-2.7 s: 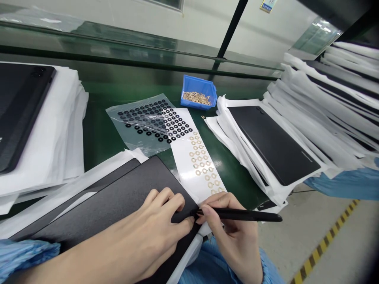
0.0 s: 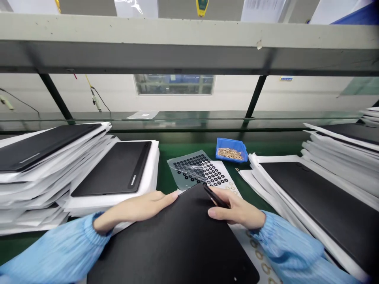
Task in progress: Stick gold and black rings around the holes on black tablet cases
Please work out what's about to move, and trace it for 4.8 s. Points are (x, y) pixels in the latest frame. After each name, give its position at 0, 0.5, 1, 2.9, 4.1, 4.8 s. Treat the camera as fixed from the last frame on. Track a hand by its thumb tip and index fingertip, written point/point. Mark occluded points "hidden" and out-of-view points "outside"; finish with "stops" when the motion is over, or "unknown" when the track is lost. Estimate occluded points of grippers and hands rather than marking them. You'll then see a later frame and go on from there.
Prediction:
black tweezers: (214, 196) (230, 180) (246, 165) (274, 199) (235, 229) (235, 229)
black tablet case: (175, 245) (188, 235) (202, 226) (120, 162) (117, 166) (117, 166)
white foam sheet: (121, 227) hidden hidden (147, 177) stops

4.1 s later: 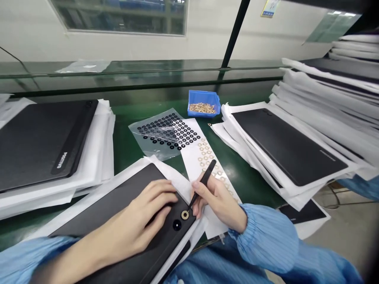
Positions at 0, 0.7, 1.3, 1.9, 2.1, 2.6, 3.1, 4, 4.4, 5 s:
black tweezers: (203, 183) (202, 183) (203, 183) (223, 206) (222, 204) (221, 210) (266, 68) (159, 159) (163, 141) (149, 127)
gold ring: (185, 215) (185, 215) (185, 215) (185, 214) (185, 214) (185, 215) (217, 111) hidden hidden hidden
left hand: (166, 206)/(181, 201) (161, 229)/(183, 225) (163, 229)/(182, 225) (163, 226)/(187, 216) (164, 224)/(187, 215) (168, 222)/(182, 213) (168, 219)/(176, 216) (136, 139)/(136, 139) (147, 131)/(151, 133) (150, 132)/(152, 133)
right hand: (192, 181)/(195, 190) (191, 182)/(196, 192) (190, 182)/(197, 192) (198, 208)/(199, 205) (200, 208)/(200, 205) (194, 213)/(198, 212) (234, 78)/(235, 84) (158, 163)/(156, 162) (158, 145)/(166, 148) (144, 135)/(147, 134)

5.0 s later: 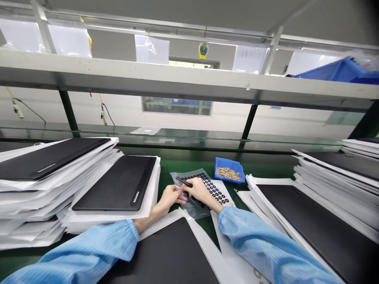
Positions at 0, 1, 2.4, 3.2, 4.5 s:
black tweezers: (185, 182) (200, 184) (257, 269) (247, 270) (248, 273)
left hand: (186, 186)/(186, 188) (180, 189)/(177, 188) outside outside outside
right hand: (180, 188)/(181, 187) (193, 192)/(197, 199) (233, 258)/outside (225, 276)/(225, 276) (225, 279)/(224, 277)

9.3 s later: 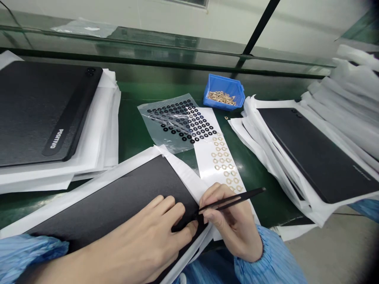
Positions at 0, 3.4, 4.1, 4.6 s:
black tweezers: (232, 200) hidden hidden (269, 172)
black tablet case: (121, 219) outside (13, 101) (29, 102)
white foam sheet: (181, 170) (59, 106) (66, 111) (72, 117)
left hand: (175, 237)/(195, 225) outside unknown

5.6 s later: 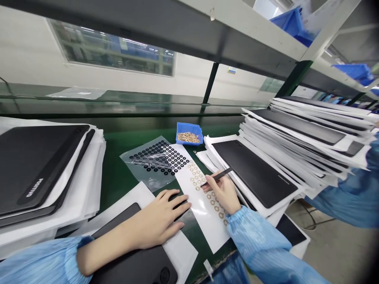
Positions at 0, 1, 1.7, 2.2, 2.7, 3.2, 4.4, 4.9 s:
black tweezers: (217, 177) (192, 236) (192, 237) (195, 239) (197, 244) (199, 248) (199, 256) (188, 243)
black tablet case: (127, 252) outside outside outside stops
white sheet of gold rings: (204, 197) (192, 194) stops
gold ring: (198, 189) (164, 277) (163, 277) stops
left hand: (183, 224)/(193, 206) outside outside outside outside/(169, 277) outside (149, 275)/(160, 274) (150, 276)/(160, 275)
right hand: (205, 175)/(209, 180) (179, 236)/(183, 246) (178, 240)/(181, 251) (178, 246)/(180, 254) (181, 250)/(180, 255) (186, 253)/(182, 257) (182, 261)/(181, 268) (171, 252)/(171, 261)

